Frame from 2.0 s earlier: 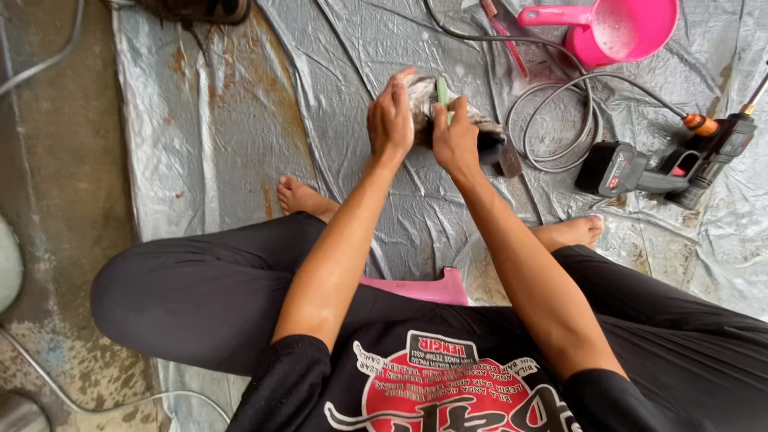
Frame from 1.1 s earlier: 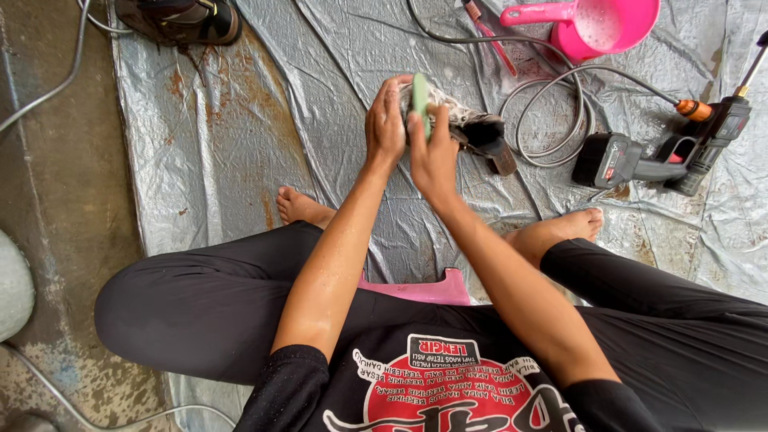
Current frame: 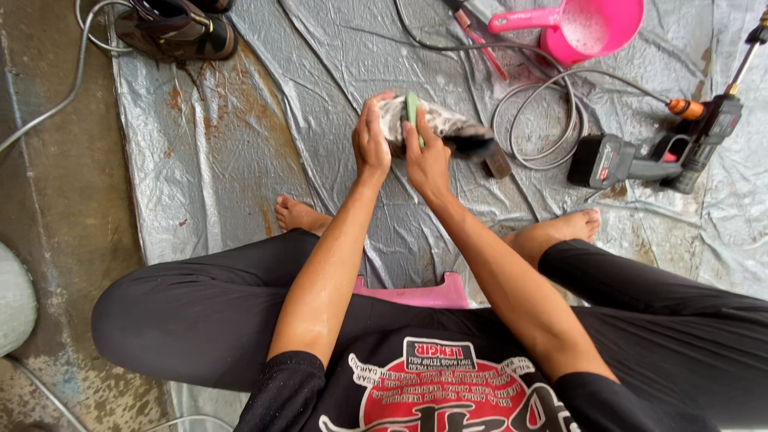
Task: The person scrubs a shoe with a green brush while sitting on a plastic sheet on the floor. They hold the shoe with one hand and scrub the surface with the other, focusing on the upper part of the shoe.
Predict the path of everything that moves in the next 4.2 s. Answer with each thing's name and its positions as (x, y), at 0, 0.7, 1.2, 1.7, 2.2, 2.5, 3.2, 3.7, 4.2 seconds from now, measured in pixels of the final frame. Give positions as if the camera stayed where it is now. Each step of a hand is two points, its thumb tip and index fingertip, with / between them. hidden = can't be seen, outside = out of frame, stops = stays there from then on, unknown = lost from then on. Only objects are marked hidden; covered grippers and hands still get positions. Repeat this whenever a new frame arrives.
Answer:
soapy brown hiking shoe: (442, 127) (433, 134) (416, 108) (422, 115) (417, 108) (416, 111) (434, 92) (413, 80) (391, 92)
green scrub brush: (413, 115) (382, 132) (386, 99) (401, 106) (393, 104) (391, 109) (393, 110) (395, 111) (367, 122)
left hand: (371, 105)/(394, 94) (364, 111)/(389, 103) (349, 96)/(364, 97) (377, 91)/(386, 89) (356, 83)/(368, 79) (354, 85)/(365, 82) (419, 97)/(401, 92) (372, 92)/(387, 103) (364, 108)/(369, 117)
right hand: (400, 126)/(411, 106) (387, 150)/(393, 120) (389, 119)/(393, 92) (398, 126)/(403, 99) (385, 125)/(390, 95) (386, 129)/(389, 101) (558, 45)/(575, 34) (404, 125)/(398, 97) (384, 145)/(383, 118)

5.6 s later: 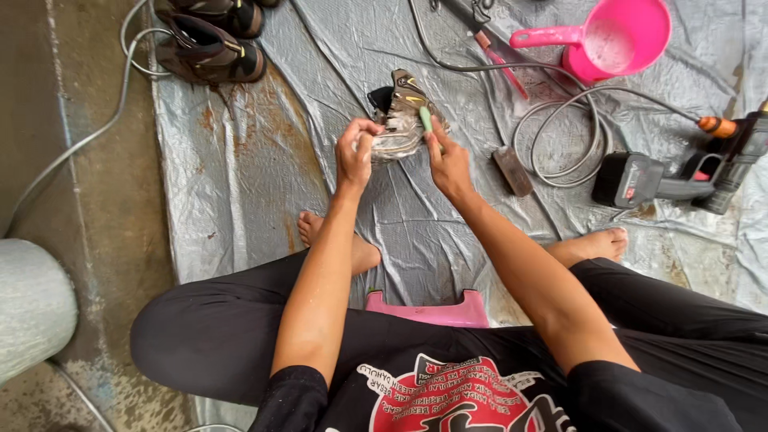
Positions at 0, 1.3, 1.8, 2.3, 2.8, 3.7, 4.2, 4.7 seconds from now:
soapy brown hiking shoe: (402, 122) (420, 102) (409, 117) (397, 115) (415, 116) (413, 123) (414, 103) (397, 114)
green scrub brush: (426, 121) (450, 105) (458, 130) (425, 137) (447, 119) (441, 128) (414, 129) (430, 104)
left hand: (369, 134)/(379, 127) (432, 116)/(444, 107) (465, 150)/(456, 102) (438, 150)/(439, 112) (426, 166)/(420, 128) (407, 172)/(410, 135) (419, 161)/(414, 130) (408, 167)/(399, 136)
right hand: (415, 139)/(418, 117) (453, 130)/(456, 109) (447, 149)/(459, 123) (421, 144)/(432, 130) (434, 135)/(447, 135) (433, 133)/(440, 137) (423, 141)/(429, 138) (421, 121)/(432, 126)

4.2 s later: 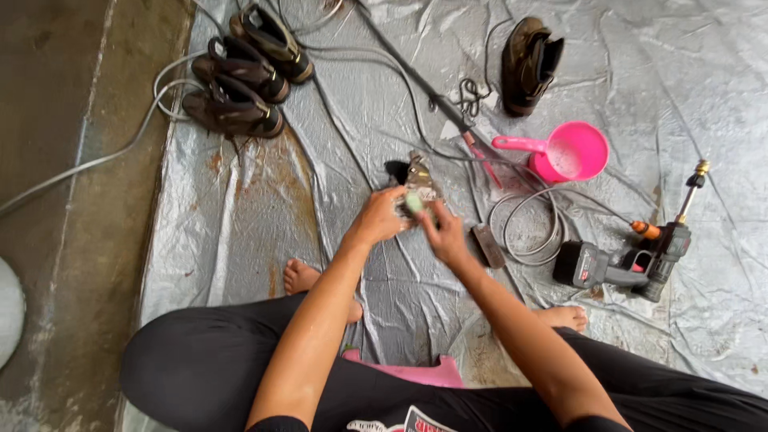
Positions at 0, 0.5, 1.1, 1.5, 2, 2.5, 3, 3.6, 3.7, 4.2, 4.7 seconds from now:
soapy brown hiking shoe: (416, 184) (401, 190) (411, 200) (411, 199) (419, 187) (418, 199) (419, 192) (416, 185) (411, 198) (409, 208) (415, 217)
green scrub brush: (414, 204) (428, 186) (439, 196) (430, 188) (411, 203) (451, 188) (405, 211) (412, 196) (400, 218) (414, 211) (428, 205)
left hand: (416, 231)/(414, 205) (406, 235)/(401, 208) (407, 239)/(406, 212) (412, 238)/(411, 212) (408, 239)/(405, 209) (410, 239)/(406, 212) (405, 232)/(404, 200) (400, 242)/(398, 210) (391, 248)/(387, 211) (386, 261)/(379, 224) (384, 260)/(394, 223)
right hand: (421, 215)/(425, 213) (420, 198)/(427, 204) (430, 199)/(437, 202) (418, 196)/(427, 197) (411, 211)/(418, 205) (433, 189)/(443, 196) (412, 215)/(421, 209) (412, 211)/(424, 206) (406, 226)/(415, 220) (552, 172)/(566, 178) (448, 215)/(449, 209)

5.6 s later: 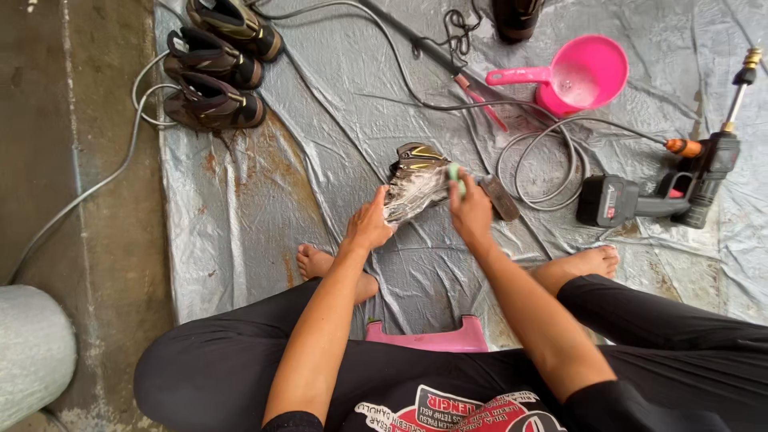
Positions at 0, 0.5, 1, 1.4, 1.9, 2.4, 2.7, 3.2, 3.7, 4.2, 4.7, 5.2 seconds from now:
soapy brown hiking shoe: (415, 184) (425, 176) (419, 175) (427, 180) (435, 168) (435, 161) (438, 161) (421, 171) (424, 171) (432, 175) (419, 176) (424, 186)
green scrub brush: (456, 178) (408, 198) (430, 180) (592, 60) (488, 137) (394, 206) (421, 179) (459, 161) (458, 151) (391, 219) (453, 153) (435, 179)
left hand: (395, 231)/(388, 190) (397, 228)/(392, 191) (397, 229)/(391, 194) (412, 231)/(389, 203) (423, 215)/(400, 189) (410, 222)/(403, 187) (415, 220)/(404, 190) (416, 225)/(403, 195) (410, 232)/(402, 200) (409, 226)/(402, 195) (415, 228)/(402, 195) (419, 198)/(414, 206)
right hand: (437, 188)/(441, 176) (414, 212)/(414, 193) (430, 207)/(428, 187) (569, 77)/(580, 58) (559, 84)/(573, 82) (408, 217)/(404, 203) (424, 197)/(426, 187) (453, 191)/(460, 186) (450, 181)/(457, 173) (407, 224)/(411, 219) (443, 175)/(458, 171) (442, 201)/(436, 183)

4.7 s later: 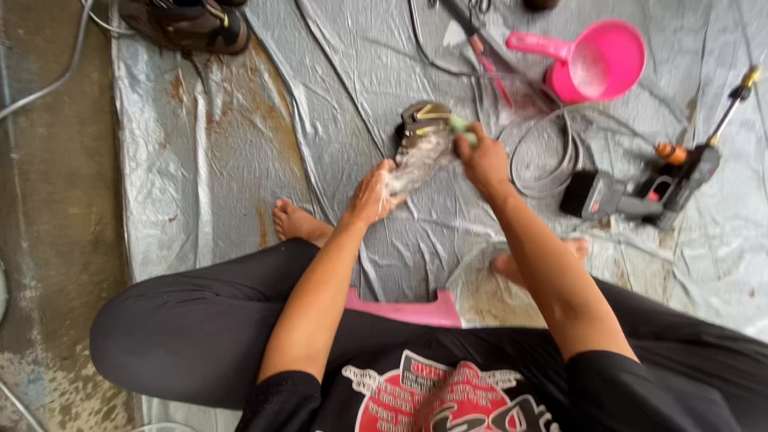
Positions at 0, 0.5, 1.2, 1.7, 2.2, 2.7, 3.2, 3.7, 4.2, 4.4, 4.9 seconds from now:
soapy brown hiking shoe: (422, 149) (426, 160) (427, 157) (433, 143) (427, 144) (429, 163) (438, 148) (443, 160) (450, 158) (446, 155) (452, 152)
green scrub brush: (462, 130) (440, 155) (457, 150) (426, 151) (437, 155) (471, 145) (463, 146) (430, 175) (422, 176) (460, 162) (433, 168)
left hand: (409, 203)/(401, 166) (420, 172)/(410, 179) (437, 198)/(406, 157) (436, 199)/(406, 154) (429, 180)/(402, 151) (430, 127)/(417, 130) (414, 160)/(413, 171) (411, 174)/(407, 182) (415, 169)/(412, 174) (419, 168)/(413, 172) (410, 167)/(399, 170)
right hand: (448, 152)/(463, 150) (443, 179)/(440, 159) (455, 168)/(459, 149) (429, 175)/(441, 167) (444, 168)/(446, 149) (466, 164)/(470, 146) (448, 170)/(453, 154) (427, 192)/(432, 176) (425, 193)/(432, 176) (444, 181)/(451, 165) (427, 197)/(431, 182)

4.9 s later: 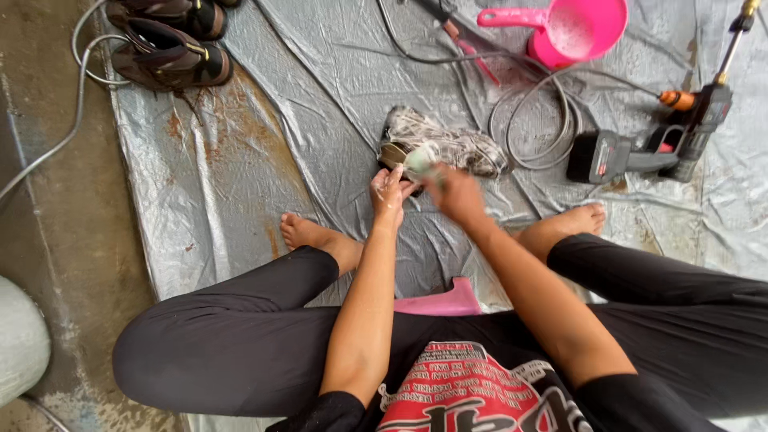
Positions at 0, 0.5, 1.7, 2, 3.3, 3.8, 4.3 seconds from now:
soapy brown hiking shoe: (439, 144) (420, 142) (396, 145) (397, 155) (416, 141) (421, 130) (412, 119)
green scrub brush: (421, 163) (485, 142) (378, 176) (377, 191) (481, 118) (407, 148) (453, 122)
left hand: (399, 166)/(391, 171) (389, 153)/(392, 160) (371, 169)/(371, 174) (374, 180)/(378, 180) (407, 166)/(396, 167) (412, 163)/(386, 157) (412, 148)/(394, 147)
right hand: (420, 192)/(422, 177) (475, 163)/(487, 147) (384, 185)/(387, 172) (385, 202)/(389, 192) (480, 130)/(485, 120) (411, 163)/(412, 152) (444, 152)/(448, 139)

